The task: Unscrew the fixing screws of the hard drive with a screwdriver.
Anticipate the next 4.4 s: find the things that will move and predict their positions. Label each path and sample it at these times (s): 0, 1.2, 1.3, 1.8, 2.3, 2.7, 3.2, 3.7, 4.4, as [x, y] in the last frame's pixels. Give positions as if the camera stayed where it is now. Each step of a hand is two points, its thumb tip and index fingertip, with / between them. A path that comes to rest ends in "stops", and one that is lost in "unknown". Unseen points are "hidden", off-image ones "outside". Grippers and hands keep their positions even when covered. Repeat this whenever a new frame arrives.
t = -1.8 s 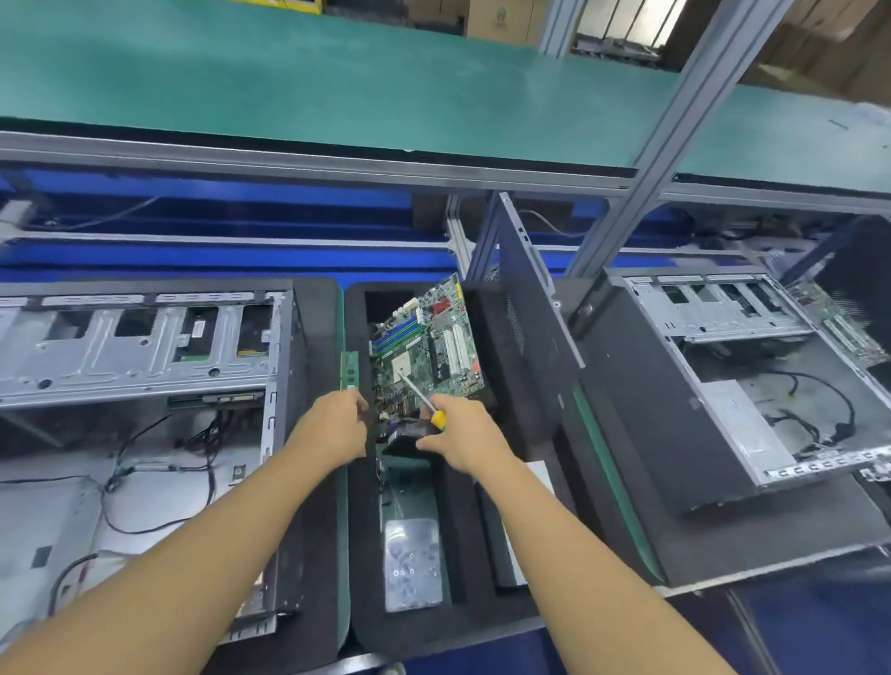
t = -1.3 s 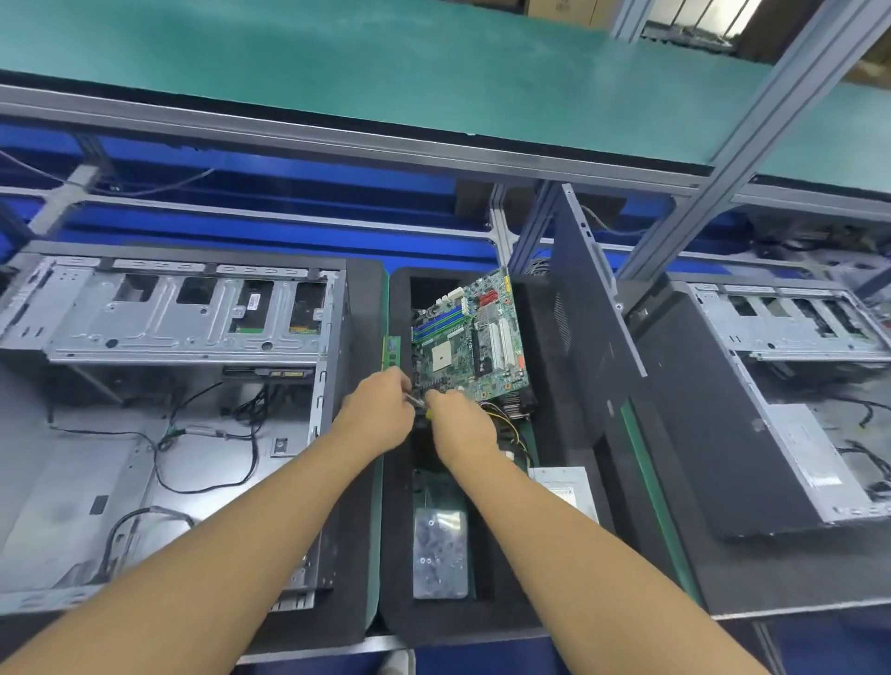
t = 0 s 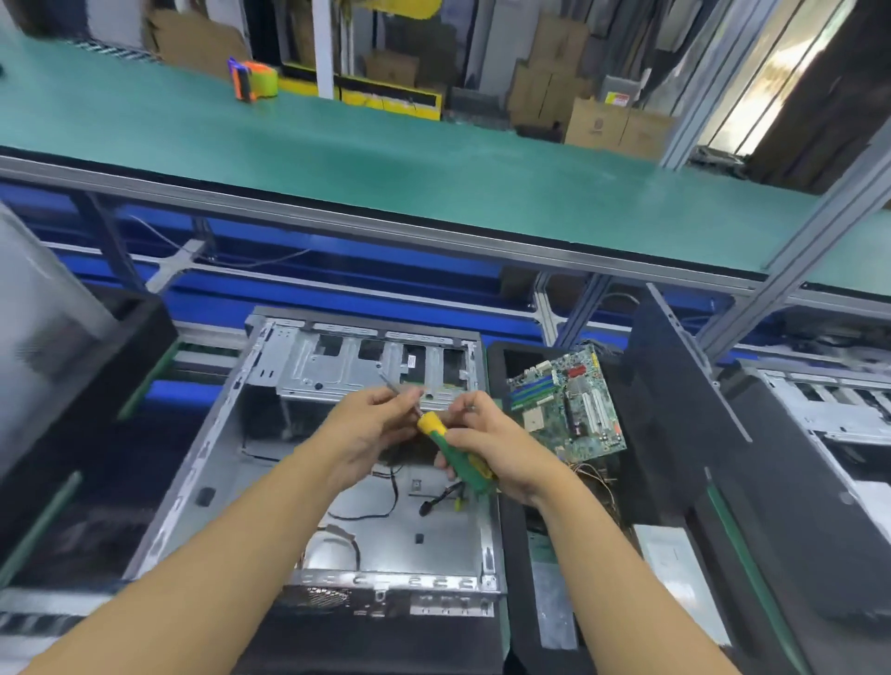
green and yellow screwdriver: [439, 433] [431, 318] [430, 317] [426, 313] [409, 309] stops
left hand: [419, 391]/[425, 398] [401, 363]/[406, 356] [400, 362]/[406, 357] [401, 361]/[410, 353] [387, 352]/[407, 329] [410, 332]/[413, 320] [404, 329]/[416, 310] [406, 324]/[416, 300] [409, 329]/[414, 300]
right hand: [443, 434]/[452, 416] [426, 291]/[445, 291] [425, 289]/[445, 288] [420, 285]/[440, 284] [389, 293]/[411, 278] [395, 308]/[401, 293] [411, 296]/[395, 281] [408, 283]/[393, 265] [409, 296]/[390, 277]

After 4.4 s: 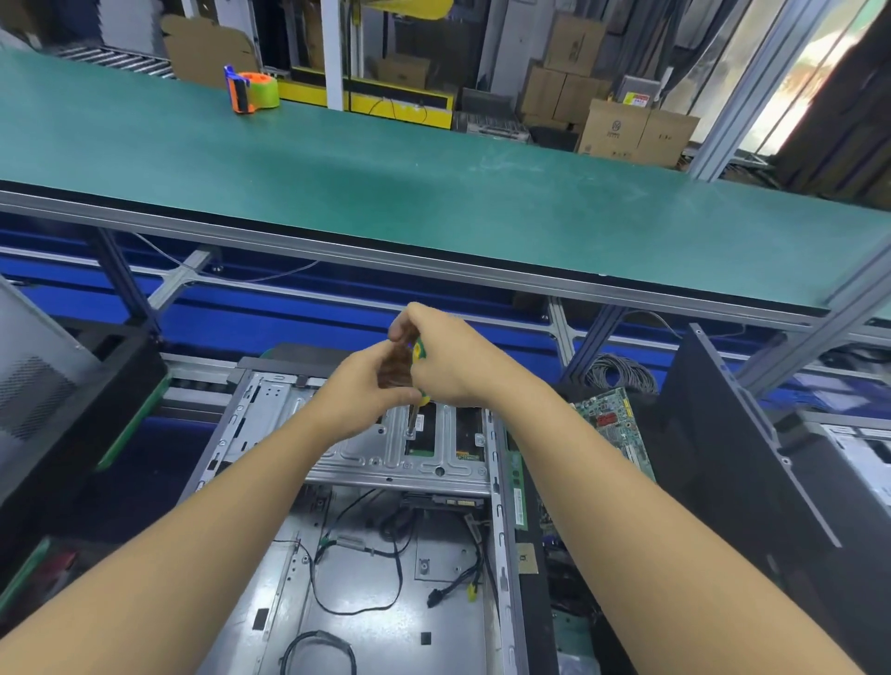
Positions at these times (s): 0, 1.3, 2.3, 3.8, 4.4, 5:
green and yellow screwdriver: [418, 373] [423, 384] [437, 384] hidden hidden [631, 481]
left hand: [418, 396]/[423, 361] [431, 408]/[428, 382] [418, 426]/[409, 423] [550, 602]/[549, 592] [559, 655]/[575, 658] [573, 463]/[587, 438]
right hand: [417, 364]/[394, 340] [408, 342]/[420, 334] [434, 351]/[434, 347] [579, 662]/[565, 638] [636, 670]/[627, 665] [608, 430]/[603, 415]

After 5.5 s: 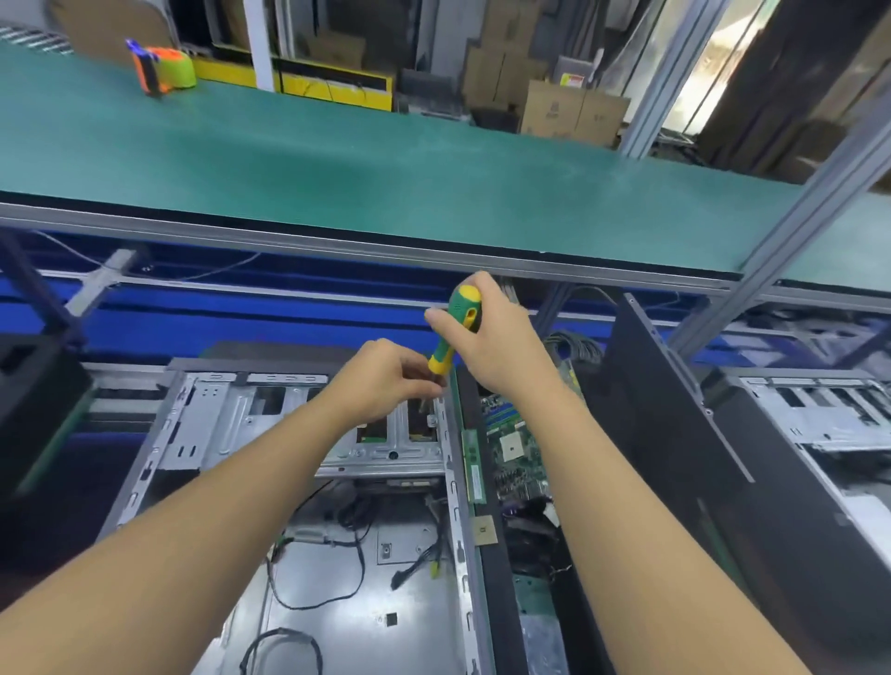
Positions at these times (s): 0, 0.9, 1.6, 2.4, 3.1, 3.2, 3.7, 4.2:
green and yellow screwdriver: [448, 345] [457, 383] [455, 398] [453, 391] [457, 381] [459, 386] [452, 381] [455, 387]
left hand: [442, 391]/[446, 384] [447, 424]/[454, 417] [448, 428]/[462, 391] [455, 415]/[459, 385] [460, 415]/[451, 400] [476, 418]/[453, 396] [469, 409]/[455, 399] [470, 418]/[458, 401]
right hand: [427, 310]/[458, 309] [441, 354]/[460, 340] [447, 383]/[448, 374] [463, 378]/[445, 374] [433, 378]/[443, 357] [430, 347]/[467, 339] [425, 357]/[456, 351] [430, 358]/[464, 352]

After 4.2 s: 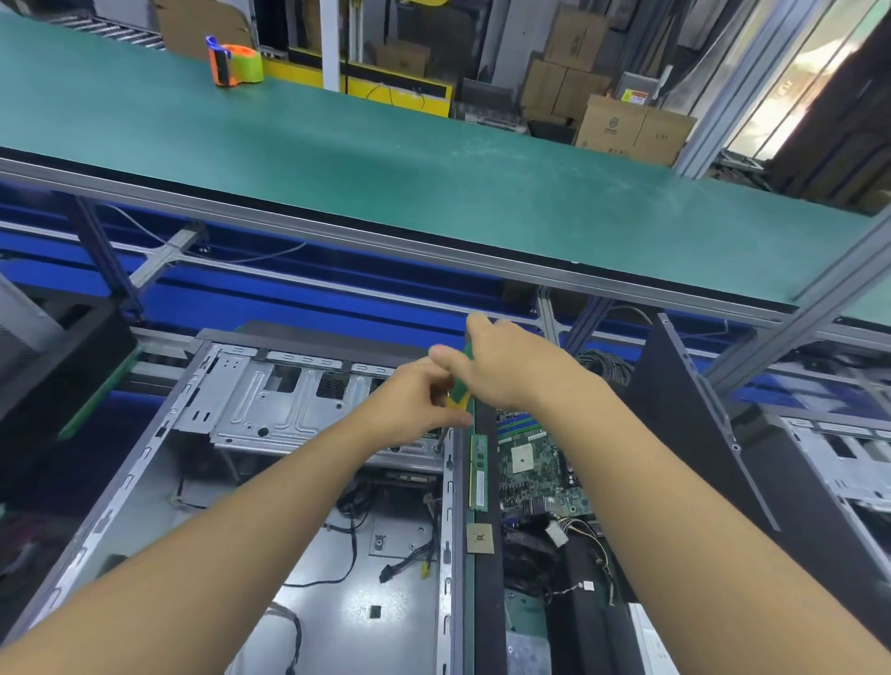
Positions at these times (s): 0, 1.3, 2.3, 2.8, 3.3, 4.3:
green and yellow screwdriver: [461, 385] [455, 389] [613, 418] hidden hidden [607, 553]
left hand: [474, 420]/[464, 401] [425, 450]/[431, 436] [508, 454]/[514, 456] [504, 560]/[509, 558] [498, 577]/[504, 572] [544, 505]/[552, 499]
right hand: [438, 353]/[474, 351] [455, 381]/[445, 365] [597, 340]/[606, 344] [527, 610]/[522, 599] [525, 645]/[521, 628] [555, 523]/[556, 496]

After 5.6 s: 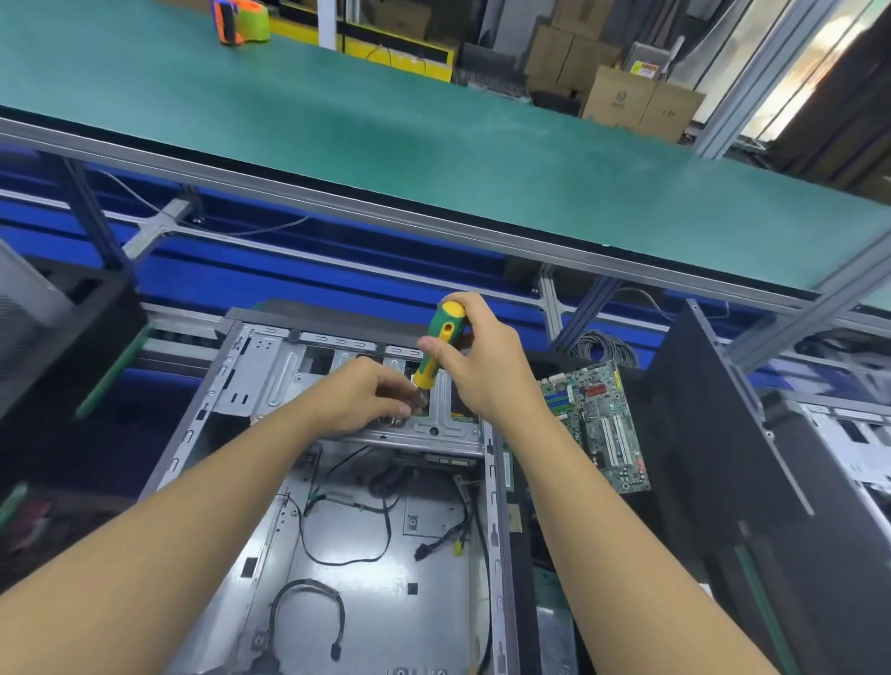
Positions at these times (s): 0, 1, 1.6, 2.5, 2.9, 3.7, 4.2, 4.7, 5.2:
green and yellow screwdriver: [433, 355] [425, 361] [429, 365] [420, 354] [418, 359] [408, 385] [413, 371] [411, 372] [420, 378]
left hand: [409, 412]/[422, 404] [406, 410]/[420, 404] [413, 384]/[434, 360] [433, 390]/[423, 375] [424, 385]/[430, 380] [432, 399]/[417, 378] [437, 396]/[426, 373] [434, 391]/[426, 362] [433, 399]/[440, 374]
right hand: [421, 337]/[441, 315] [404, 350]/[432, 321] [429, 357]/[420, 341] [393, 327]/[422, 317] [423, 344]/[413, 324] [396, 323]/[428, 330] [405, 313]/[441, 321] [404, 315]/[428, 323] [420, 329]/[439, 322]

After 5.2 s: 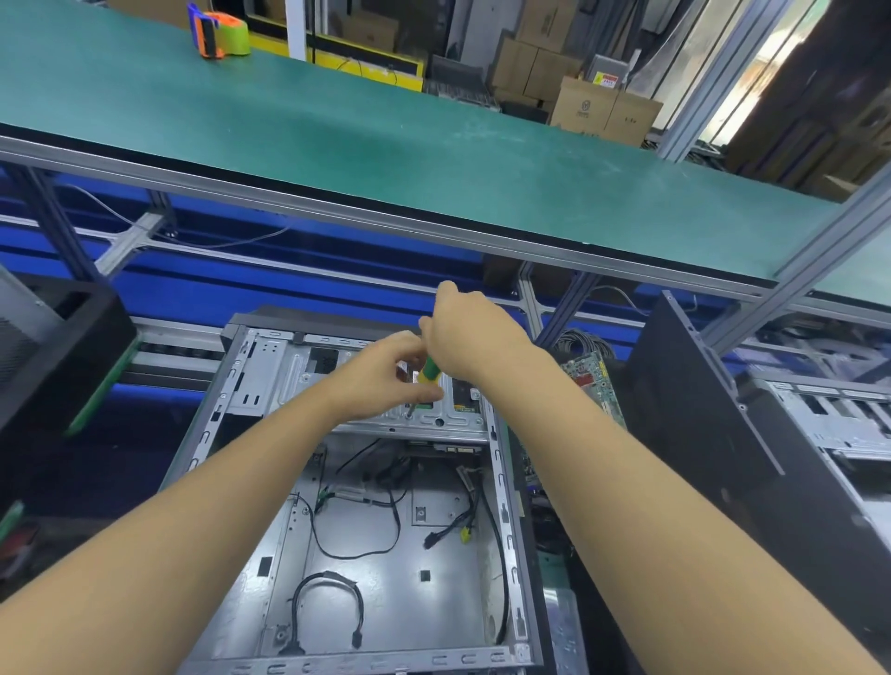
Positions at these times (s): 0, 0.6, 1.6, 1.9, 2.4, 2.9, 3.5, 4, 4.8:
green and yellow screwdriver: [429, 369] [425, 366] [620, 415] [587, 521] hidden hidden [617, 478] [511, 326] [509, 332]
left hand: [440, 389]/[446, 365] [399, 420]/[408, 403] [535, 451]/[539, 449] [552, 511]/[551, 514] [527, 538]/[524, 532] [559, 592]/[548, 584] [559, 423]/[577, 423] [465, 373]/[479, 358] [476, 373]/[490, 375]
right hand: [427, 323]/[444, 316] [434, 344]/[417, 323] [585, 374]/[593, 364] [581, 530]/[574, 522] [556, 600]/[542, 589] [600, 591]/[611, 586] [574, 439]/[575, 432] [509, 306]/[519, 288] [487, 317]/[532, 304]

